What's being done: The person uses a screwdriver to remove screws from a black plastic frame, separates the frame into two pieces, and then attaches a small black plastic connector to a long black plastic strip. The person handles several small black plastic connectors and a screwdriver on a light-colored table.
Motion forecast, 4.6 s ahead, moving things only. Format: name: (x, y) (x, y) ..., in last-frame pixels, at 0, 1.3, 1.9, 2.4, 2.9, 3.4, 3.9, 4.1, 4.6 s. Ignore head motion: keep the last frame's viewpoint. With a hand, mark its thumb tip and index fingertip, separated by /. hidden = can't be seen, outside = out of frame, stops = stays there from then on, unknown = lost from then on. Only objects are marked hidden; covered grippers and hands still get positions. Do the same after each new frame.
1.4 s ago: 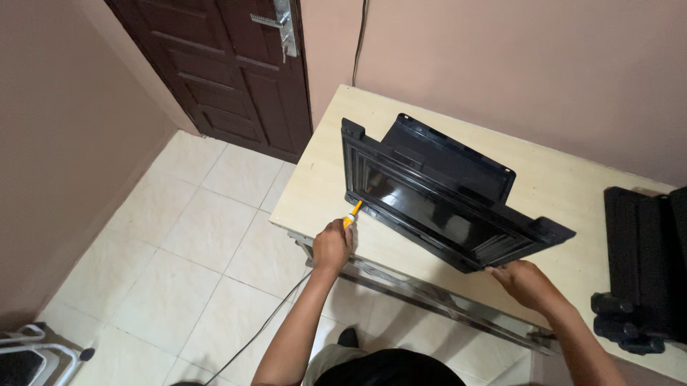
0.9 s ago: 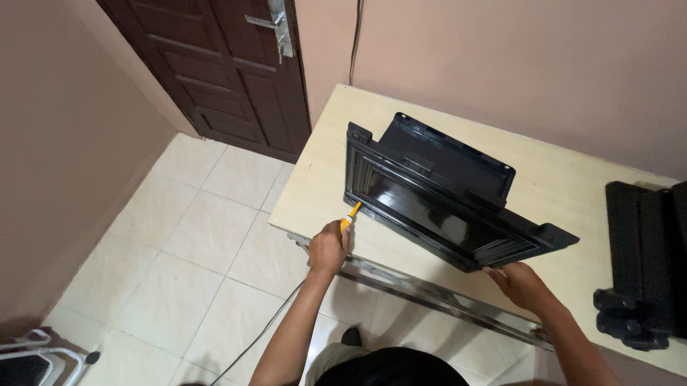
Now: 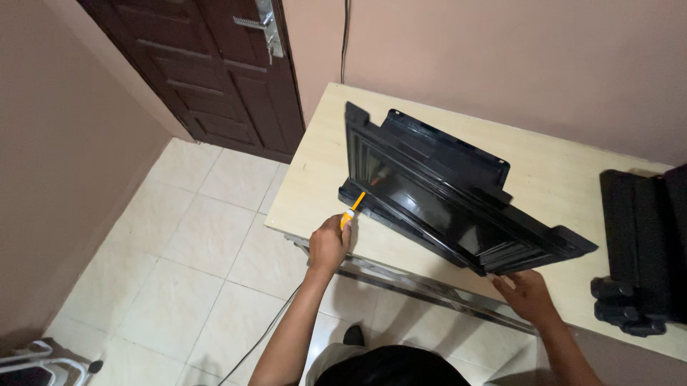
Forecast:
black plastic panel with tabs: (445, 206) outside outside outside outside stops
yellow screwdriver: (350, 213) (412, 250) (468, 255) (500, 271) (514, 285) (531, 295) (565, 248) stops
left hand: (348, 223)/(343, 218) (397, 250)/(394, 241) (439, 260)/(433, 251) (464, 276)/(457, 267) (476, 300)/(472, 282) (520, 329)/(511, 294) (417, 282)/(408, 251) (384, 261)/(378, 231) (351, 214)/(354, 185)
right hand: (491, 278)/(491, 267) outside outside outside (640, 340)/(623, 340) (490, 302)/(484, 300) (550, 258)/(557, 262) (549, 258)/(556, 261) (548, 261)/(570, 260)

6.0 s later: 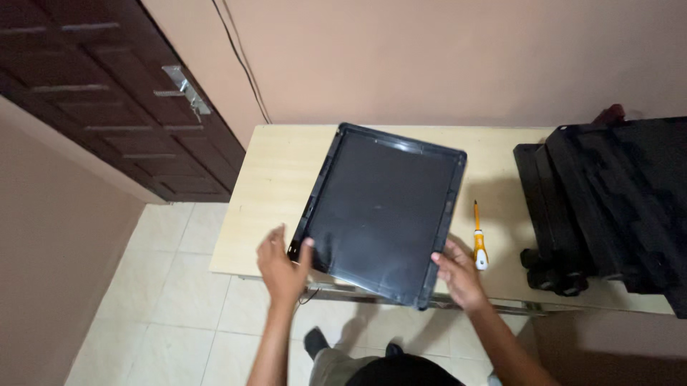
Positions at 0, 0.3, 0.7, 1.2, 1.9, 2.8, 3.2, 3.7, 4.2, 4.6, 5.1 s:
black plastic tray: (378, 212) (381, 213) (393, 203) (378, 182) (384, 178) (370, 191) (370, 198) stops
left hand: (309, 242)/(285, 227) (311, 245)/(307, 231) (329, 252)/(334, 246) (353, 253)/(360, 251) (341, 239)/(345, 231) (311, 227)/(306, 211) (313, 230)/(307, 214) (314, 230)/(307, 215) (311, 228)/(306, 216) stops
right hand: (434, 255)/(434, 238) (449, 243)/(443, 225) (450, 218)/(454, 195) (397, 194)/(400, 161) (421, 203)/(427, 169) (421, 222)/(432, 194) (419, 232)/(428, 202) (417, 227)/(427, 201) (416, 238)/(433, 214) (525, 265)/(536, 258) (537, 263)/(570, 265)

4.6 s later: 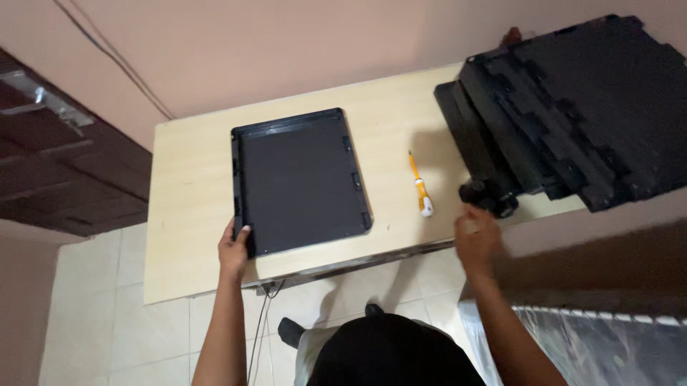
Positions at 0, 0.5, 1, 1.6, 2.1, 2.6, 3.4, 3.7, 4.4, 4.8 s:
black plastic connector foot: (483, 204) (483, 204) (480, 205) (427, 227) (287, 249) (179, 275) (180, 263) (177, 258) stops
black plastic connector foot: (505, 205) (505, 205) (503, 203) (452, 220) (296, 228) (216, 255) (204, 256) (198, 251) stops
left hand: (248, 227)/(240, 215) (251, 225)/(244, 213) (250, 224)/(244, 212) (256, 227)/(232, 216) (289, 264)/(276, 237) (192, 278)/(170, 266) (196, 266)/(176, 256) (191, 263)/(176, 252) (224, 264)/(176, 277) (314, 255)/(280, 240)
right hand: (460, 214)/(468, 205) (471, 209)/(498, 203) (469, 205)/(490, 198) (425, 233)/(443, 220) (284, 261)/(285, 239) (220, 262)/(214, 246) (201, 270)/(203, 245) (214, 280)/(221, 252) (463, 202)/(483, 193) (460, 187)/(484, 181)

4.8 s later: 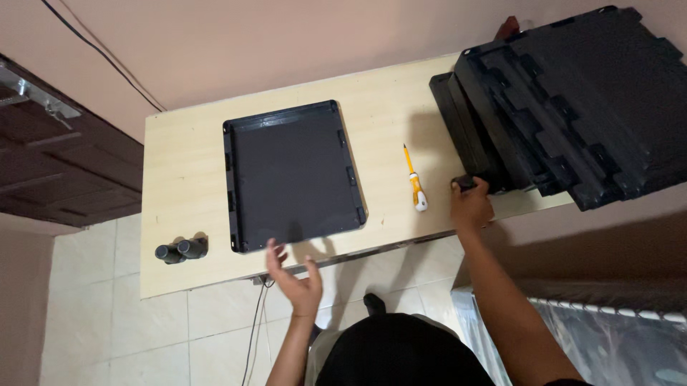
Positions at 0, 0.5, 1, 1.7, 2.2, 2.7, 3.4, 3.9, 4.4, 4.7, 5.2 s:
black plastic connector foot: (464, 184) (354, 228) (161, 233) (174, 235) stops
black plastic connector foot: hidden hidden (481, 195) (481, 195) (481, 195) (481, 189) (400, 229) (302, 240) (279, 244) stops
left hand: (306, 256)/(271, 243) (349, 248)/(341, 218) (170, 236)/(151, 226) (180, 237)/(151, 223) (227, 229)/(186, 210) (310, 257)/(281, 226) (322, 263)/(305, 232) (292, 248)/(296, 241) (259, 260)/(260, 244) (263, 256)/(263, 243) (263, 259)/(263, 253)
right hand: (454, 184)/(477, 178) (347, 238)/(358, 220) (377, 227)/(385, 218) (400, 220)/(410, 222) (454, 208)/(468, 212) (468, 187)/(492, 198) (402, 236)/(409, 220) (308, 256)/(309, 234) (293, 256)/(291, 234) (289, 261)/(290, 245) (291, 257)/(288, 229)

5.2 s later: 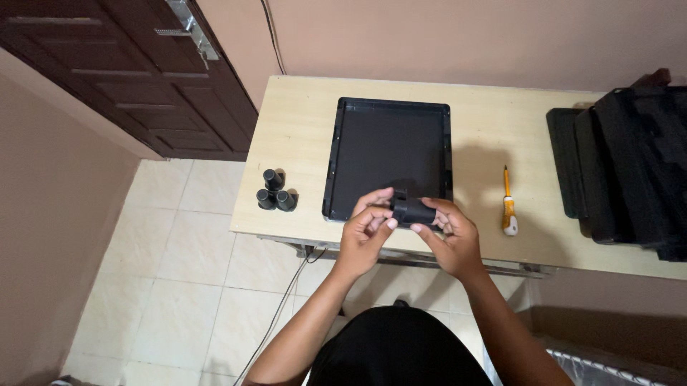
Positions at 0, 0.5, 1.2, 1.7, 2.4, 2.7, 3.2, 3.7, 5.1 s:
black plastic tray: (390, 160) (390, 160) (390, 160) (390, 160) (396, 160) (408, 147) (404, 121) (393, 127) (405, 128)
black plastic connector foot: (412, 211) (427, 218) (457, 224) (454, 229) (528, 237) (526, 236) (500, 230) (462, 224) (434, 197)
left hand: (394, 221)/(394, 216) (409, 221)/(413, 220) (436, 227)/(442, 232) (432, 226)/(434, 232) (472, 209)/(453, 202) (477, 181)/(458, 174) (414, 150)/(416, 149) (395, 169)/(400, 165) (420, 218)/(386, 154)
right hand: (415, 229)/(421, 201) (432, 234)/(436, 208) (462, 239)/(464, 212) (459, 241)/(461, 218) (536, 246)/(538, 237) (536, 245)/(534, 237) (511, 237)/(508, 226) (476, 231)/(471, 218) (438, 204)/(439, 186)

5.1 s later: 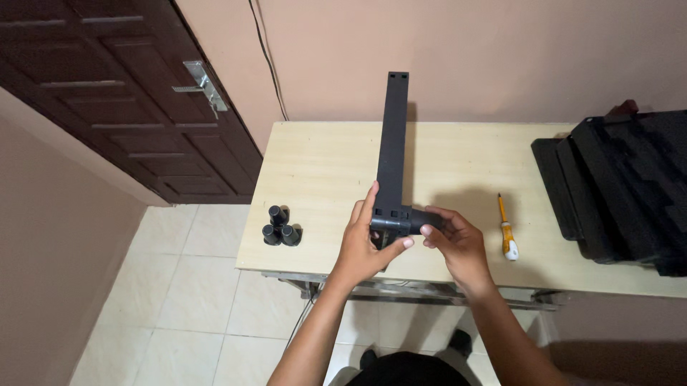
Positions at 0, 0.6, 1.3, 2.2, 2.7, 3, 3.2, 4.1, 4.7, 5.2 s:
right hand: (426, 229)/(426, 212) (422, 232)/(420, 215) (414, 231)/(410, 214) (413, 231)/(409, 213) (410, 229)/(407, 211) (412, 230)/(409, 212) (411, 229)/(407, 212) (409, 229)/(403, 210) (411, 227)/(403, 210) (421, 243)/(413, 211)

